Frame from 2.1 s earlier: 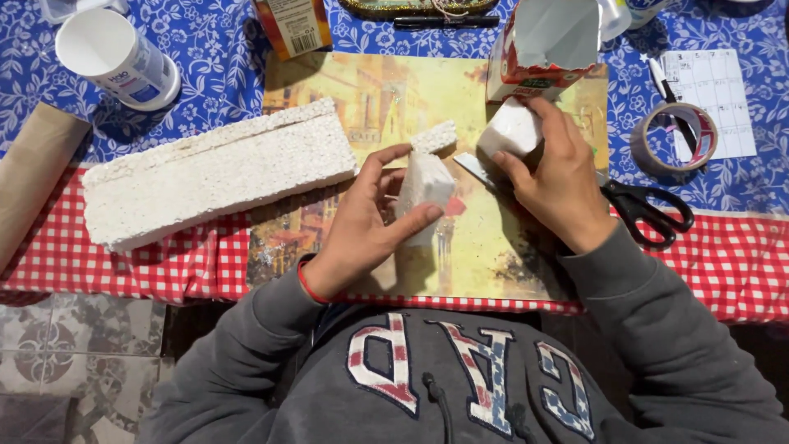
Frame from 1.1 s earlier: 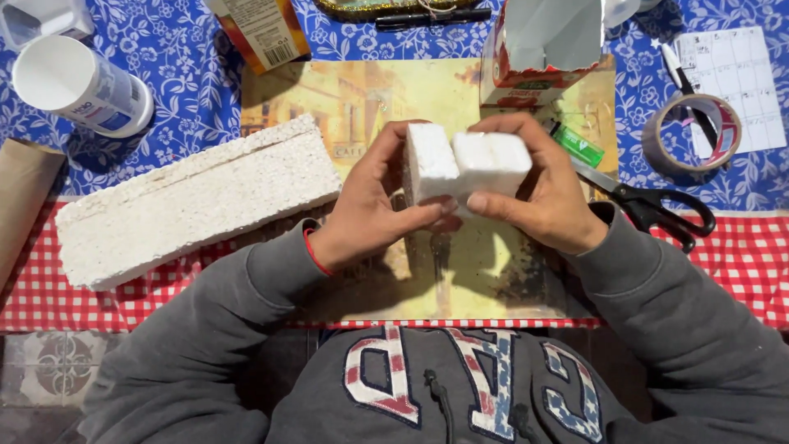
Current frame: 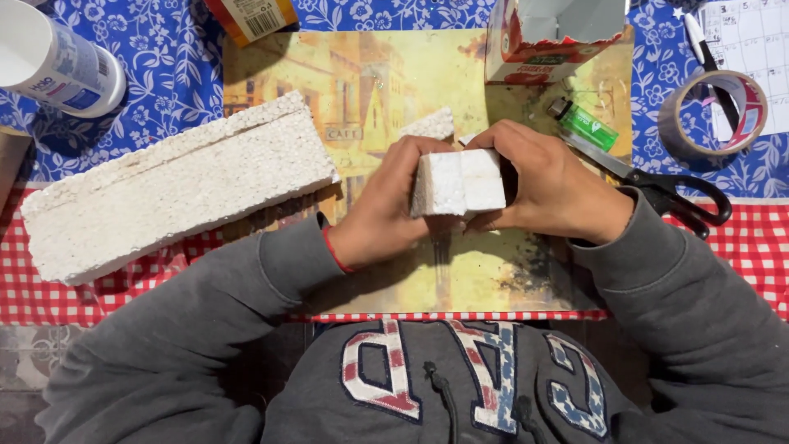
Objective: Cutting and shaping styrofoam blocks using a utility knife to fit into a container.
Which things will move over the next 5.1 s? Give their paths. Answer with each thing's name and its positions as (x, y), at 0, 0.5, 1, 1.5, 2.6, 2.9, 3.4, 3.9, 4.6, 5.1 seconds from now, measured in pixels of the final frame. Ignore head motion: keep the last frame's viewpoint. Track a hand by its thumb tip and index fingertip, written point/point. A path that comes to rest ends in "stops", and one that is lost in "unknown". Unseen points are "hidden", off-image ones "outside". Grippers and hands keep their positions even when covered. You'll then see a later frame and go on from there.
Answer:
thin white styrofoam block: (439, 185) (435, 177) (434, 177) (423, 172) (447, 176) (446, 175) (446, 172) stops
thick white styrofoam block: (481, 181) (475, 178) (473, 176) (515, 148) (545, 119) stops
red and black utility knife: (549, 233) (549, 233) (549, 233) (549, 233) (560, 231) (489, 234) (487, 232) (486, 234) stops
left hand: (457, 224)/(448, 152) (456, 217)/(452, 146) (455, 214)/(449, 147) (460, 223)/(441, 144) (444, 214)/(443, 170) (446, 208)/(446, 174) (447, 207)/(445, 178) stops
right hand: (473, 224)/(468, 152) (472, 221)/(464, 149) (490, 212)/(471, 143) (524, 199)/(510, 120) (561, 281)/(600, 233) (507, 301)/(505, 243) (502, 303)/(499, 244) (500, 307)/(498, 245) (496, 313)/(491, 244) (489, 312)/(487, 245)

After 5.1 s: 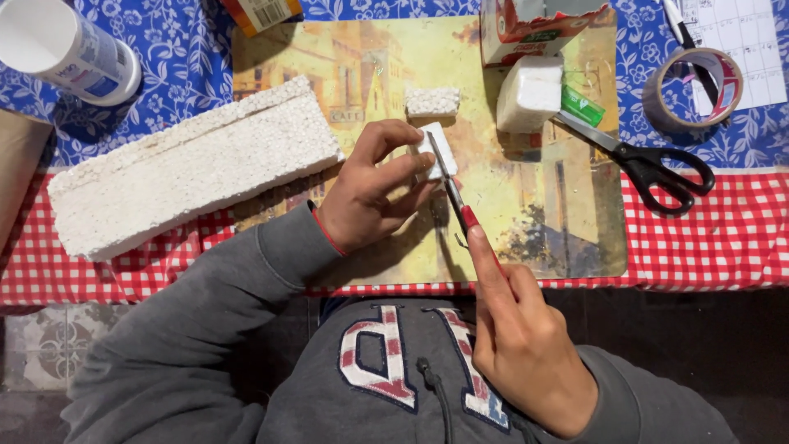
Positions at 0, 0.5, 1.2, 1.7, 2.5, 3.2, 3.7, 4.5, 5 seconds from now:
red and black utility knife: (469, 220) (474, 229) (476, 225) (475, 226) (467, 219) (467, 231) (463, 222) (455, 225) (457, 236)
left hand: (430, 188)/(434, 161) (430, 188)/(435, 163) (431, 183)/(429, 157) (431, 183)/(429, 157) (430, 180)/(430, 153) (428, 181)/(429, 154) (428, 179)/(426, 154) (430, 182)/(420, 157) (431, 181)/(413, 155)
right hand: (481, 298)/(475, 230) (490, 310)/(487, 244) (488, 292)/(491, 235) (486, 290)/(489, 236) (477, 286)/(478, 227) (479, 295)/(473, 232) (476, 291)/(468, 226) stops

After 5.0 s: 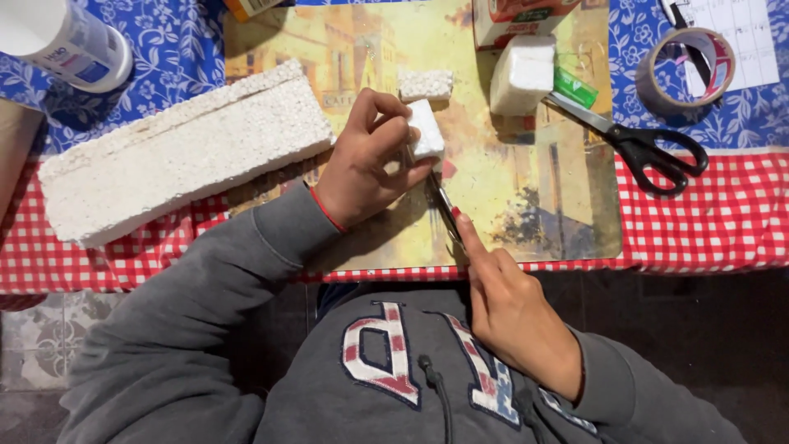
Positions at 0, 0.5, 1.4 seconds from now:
thin white styrofoam block: (424, 132) (427, 150) (444, 155)
red and black utility knife: (459, 220) (521, 253) (507, 238)
left hand: (431, 165)/(413, 138) (420, 139)/(404, 99) (437, 197)/(478, 130)
right hand: (471, 277)/(465, 213) (548, 311)/(556, 242) (535, 296)/(523, 235)

